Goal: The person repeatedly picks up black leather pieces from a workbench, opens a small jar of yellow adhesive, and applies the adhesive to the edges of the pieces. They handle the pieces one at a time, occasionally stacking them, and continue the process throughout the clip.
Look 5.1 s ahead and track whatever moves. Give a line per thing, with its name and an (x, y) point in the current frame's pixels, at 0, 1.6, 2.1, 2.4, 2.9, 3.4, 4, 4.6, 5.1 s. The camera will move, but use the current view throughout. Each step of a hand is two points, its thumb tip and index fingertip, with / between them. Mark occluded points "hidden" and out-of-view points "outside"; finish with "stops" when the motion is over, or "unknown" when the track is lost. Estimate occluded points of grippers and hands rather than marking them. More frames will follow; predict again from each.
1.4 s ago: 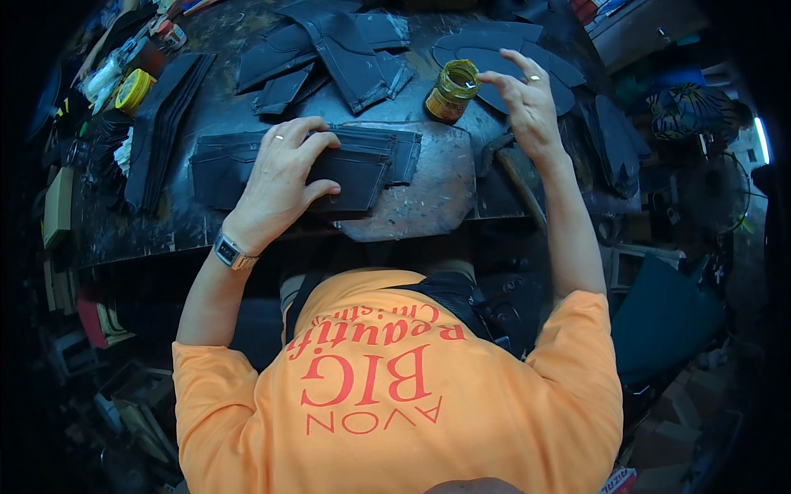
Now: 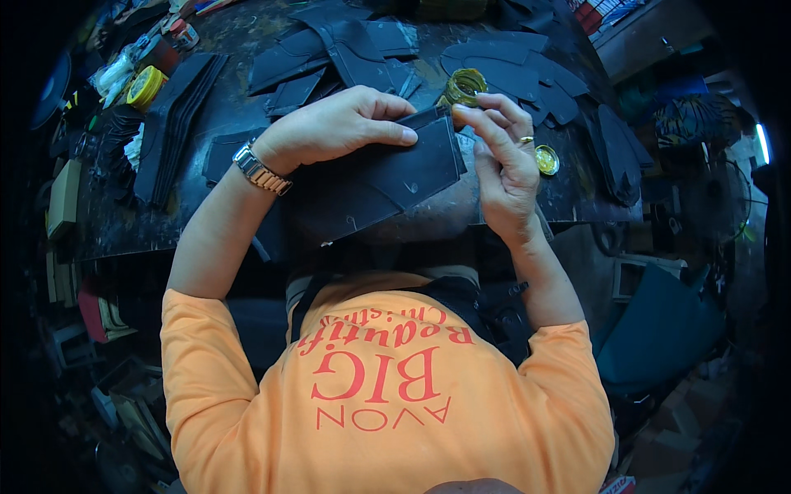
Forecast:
black leather piece marked 9: (365, 188) (337, 139) (334, 148) (337, 139) (343, 142) (340, 139) (338, 144) (306, 126) (215, 68)
left hand: (419, 137)/(425, 135) (402, 199)/(406, 171) (379, 168)/(392, 164) (381, 152)/(398, 147) (385, 149)/(402, 144) (381, 145)/(399, 145) (383, 148)/(398, 144) (370, 158)/(364, 134) (231, 72)/(220, 68)
right hand: (481, 147)/(456, 114) (433, 119)/(444, 56) (490, 90)/(480, 86) (488, 140)/(465, 124) (475, 163)/(443, 136) (465, 187)/(438, 181) (470, 165)/(439, 148) (474, 182)/(468, 161) (461, 179)/(483, 137)

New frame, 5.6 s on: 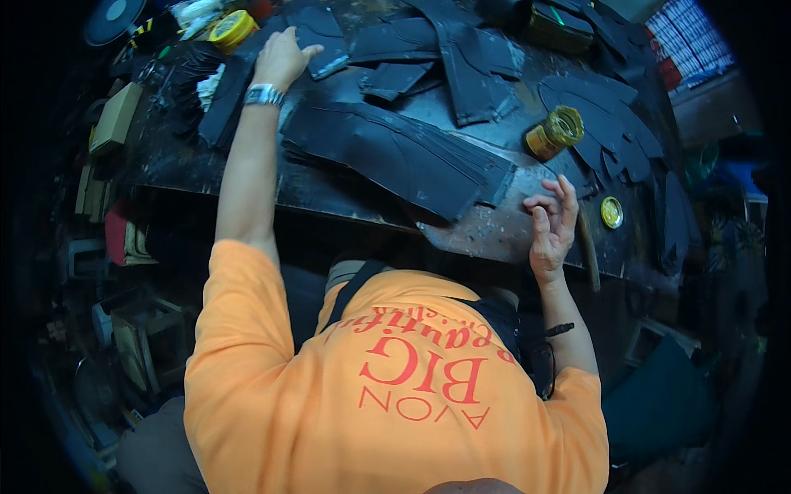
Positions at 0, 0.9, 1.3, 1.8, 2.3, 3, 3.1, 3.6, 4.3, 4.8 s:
black leather piece marked 11: (386, 158) (422, 236) (429, 234) (437, 237) (429, 214) (431, 150) (428, 163) (424, 149) (430, 146) (423, 143)
left hand: (325, 46)/(297, 28) (428, 209)/(433, 176) (479, 203)/(482, 201) (483, 209)/(491, 204) (466, 180)/(477, 178) (448, 191)/(463, 183) (469, 216)/(477, 213) (468, 185)/(483, 195) (470, 176)/(483, 187) (466, 169)/(481, 177)
right hand: (536, 209)/(556, 177) (589, 122)/(584, 111) (561, 197)/(550, 176) (533, 206)/(520, 184) (528, 228)/(515, 220) (499, 209)/(546, 136) (512, 193)/(541, 124) (581, 130)/(572, 125) (550, 189)/(533, 162) (539, 215)/(519, 204)

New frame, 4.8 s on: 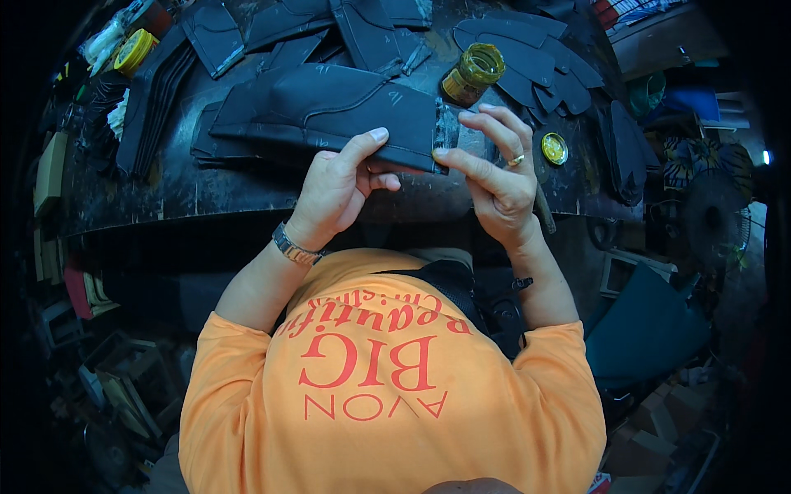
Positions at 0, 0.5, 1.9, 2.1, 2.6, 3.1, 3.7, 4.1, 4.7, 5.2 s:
black leather piece marked 11: (328, 114) (219, 80) (188, 43) stops
black leather piece marked 9: (210, 136) (210, 136) (210, 136) (210, 136) (276, 146) (336, 218) (376, 189) (382, 193) (350, 123) (361, 120)
left hand: (374, 130)/(394, 135) (278, 113)/(274, 92) (249, 60)/(242, 36) (353, 145)/(350, 102) (354, 161)/(362, 117) (383, 195)/(379, 163) (421, 143)/(427, 140) (427, 151)/(436, 146) (355, 36)/(364, 32) (325, 45)/(339, 38)
right hand: (468, 162)/(439, 155) (479, 154)/(477, 126) (459, 150)/(487, 107) (476, 141)/(485, 103) (515, 63)/(491, 57) (480, 54)/(481, 53) (515, 122)/(496, 99) (485, 147)/(468, 124) (449, 170)/(486, 96) (409, 195)/(440, 117)

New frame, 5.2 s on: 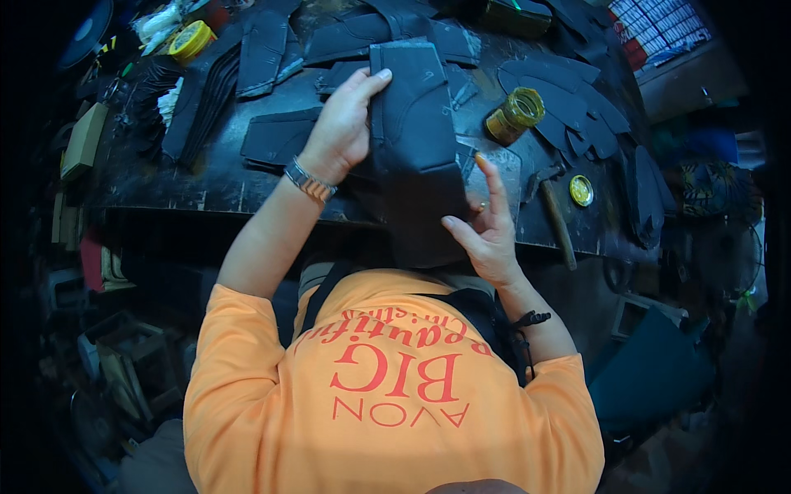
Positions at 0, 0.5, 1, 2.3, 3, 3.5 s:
black leather piece marked 9: (418, 148) (348, 107) (277, 137) (252, 27) stops
black stitched leather piece: (282, 138) (282, 138) (282, 138) (282, 138) (376, 237) (420, 214)
left hand: (387, 72)/(399, 68) (308, 101)/(323, 94) (207, 130)/(231, 110) (372, 173)/(385, 112) (419, 212)/(411, 189) (447, 181)/(455, 180)
right hand: (448, 222)/(483, 154) (481, 198)/(518, 144) (492, 187)/(527, 148) (486, 185)/(520, 144) (545, 117)/(535, 108) (547, 145)/(527, 133)

